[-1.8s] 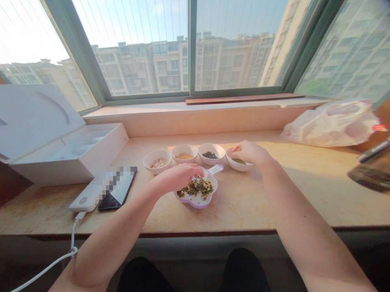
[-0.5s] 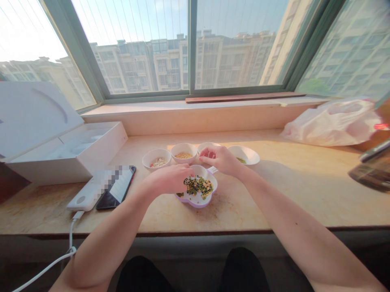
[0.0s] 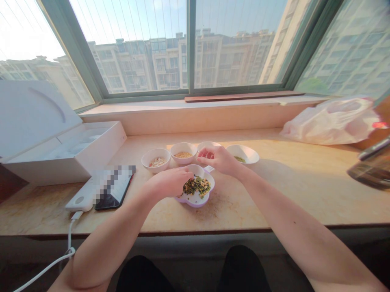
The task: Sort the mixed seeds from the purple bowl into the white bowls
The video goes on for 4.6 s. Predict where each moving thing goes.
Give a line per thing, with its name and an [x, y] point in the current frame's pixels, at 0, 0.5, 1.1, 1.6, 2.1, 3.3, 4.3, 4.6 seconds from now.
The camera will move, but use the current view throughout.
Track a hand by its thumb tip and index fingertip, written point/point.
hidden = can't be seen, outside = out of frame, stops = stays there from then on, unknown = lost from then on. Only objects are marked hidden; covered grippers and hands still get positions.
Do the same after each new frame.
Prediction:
left hand: [181, 185]/[189, 186] [183, 174]/[195, 179] [190, 171]/[202, 175] [192, 165]/[204, 162] [197, 165]/[207, 160] [174, 194]/[177, 195] [190, 169]/[189, 174] [196, 160]/[195, 164]
right hand: [196, 160]/[199, 161] [197, 159]/[199, 160] [200, 156]/[201, 157] [237, 153]/[236, 154] [198, 163]/[199, 168] [213, 149]/[210, 150] [205, 148]/[203, 150] [195, 159]/[200, 168]

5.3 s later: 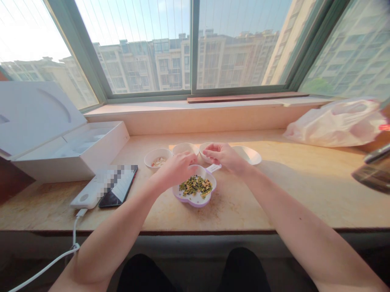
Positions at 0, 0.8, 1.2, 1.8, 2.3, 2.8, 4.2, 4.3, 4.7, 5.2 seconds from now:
left hand: [194, 167]/[195, 167] [187, 179]/[197, 183] [187, 175]/[202, 176] [193, 165]/[208, 160] [198, 164]/[209, 160] [186, 162]/[197, 161] [197, 179]/[203, 185] [197, 178]/[204, 183] [196, 170]/[204, 170] [196, 163]/[201, 161]
right hand: [201, 153]/[204, 157] [214, 151]/[208, 150] [212, 151]/[208, 148] [203, 164]/[201, 167] [198, 167]/[202, 171] [203, 158]/[203, 158] [236, 157]/[237, 157] [235, 156]/[237, 155] [223, 146]/[222, 148] [193, 163]/[201, 172]

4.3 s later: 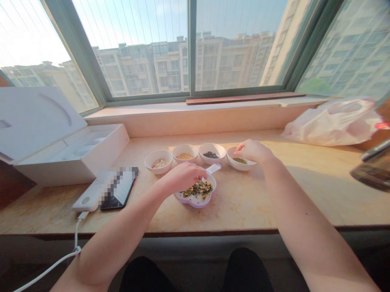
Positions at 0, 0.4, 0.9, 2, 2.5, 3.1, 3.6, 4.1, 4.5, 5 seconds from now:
left hand: [197, 179]/[204, 184] [196, 172]/[204, 171] [196, 164]/[201, 162] [197, 189]/[198, 187] [192, 179]/[202, 183] [191, 175]/[202, 179] [194, 176]/[203, 181] [198, 170]/[209, 164] [201, 170]/[209, 165] [194, 170]/[199, 163]
right hand: [235, 156]/[236, 156] [223, 146]/[222, 148] [193, 165]/[201, 173] [199, 162]/[200, 163] [200, 162]/[201, 162] [203, 160]/[203, 160] [227, 142]/[226, 144] [215, 152]/[213, 155] [199, 172]/[208, 174] [199, 168]/[200, 170]

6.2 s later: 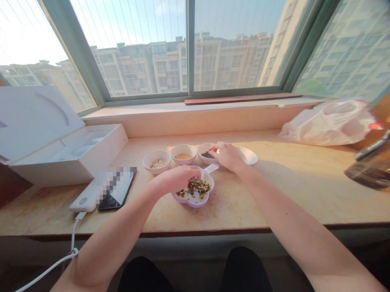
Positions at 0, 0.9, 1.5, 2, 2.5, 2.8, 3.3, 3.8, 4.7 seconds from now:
left hand: [186, 179]/[197, 184] [194, 164]/[204, 159] [195, 161]/[202, 155] [192, 176]/[195, 177] [194, 188]/[193, 188] [193, 180]/[198, 186] [190, 177]/[206, 179] [188, 175]/[204, 175] [197, 167]/[207, 163]
right hand: [211, 152]/[209, 153] [200, 165]/[198, 167] [195, 162]/[196, 166] [203, 152]/[200, 154] [235, 148]/[234, 150] [240, 156]/[236, 156] [235, 157]/[234, 154] [231, 154]/[231, 152] [197, 173]/[205, 175]

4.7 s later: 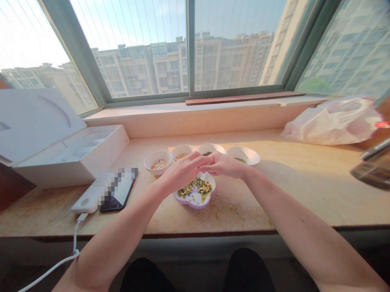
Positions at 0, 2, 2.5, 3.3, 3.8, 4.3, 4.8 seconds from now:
left hand: [198, 168]/[209, 163] [192, 177]/[202, 179] [199, 162]/[198, 154] [201, 161]/[197, 157] [191, 180]/[194, 183] [185, 192]/[192, 190] [186, 182]/[192, 188]
right hand: [199, 174]/[207, 176] [236, 155]/[235, 154] [214, 147]/[212, 149] [194, 164]/[194, 164] [200, 160]/[200, 162] [234, 149]/[232, 149] [237, 156]/[235, 155]

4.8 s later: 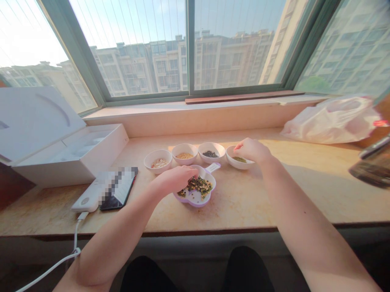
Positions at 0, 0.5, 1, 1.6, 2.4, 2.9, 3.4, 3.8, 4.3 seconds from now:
mixed seeds: [197, 186] [196, 186] [196, 186] [196, 186] [190, 186] [186, 187] [191, 191] [193, 188] [194, 187]
left hand: [186, 181]/[192, 186] [186, 180]/[195, 182] [183, 180]/[193, 185] [187, 179]/[192, 186] [178, 149]/[182, 148] [185, 152]/[188, 155] [186, 155]/[190, 156] [184, 154]/[189, 154] [184, 154]/[187, 154]
right hand: [236, 155]/[234, 154] [234, 155]/[234, 154] [232, 155]/[232, 153] [231, 153]/[231, 154] [184, 186]/[182, 182] [181, 192]/[182, 188] [184, 183]/[186, 189] [184, 179]/[187, 181] [192, 155]/[199, 167]

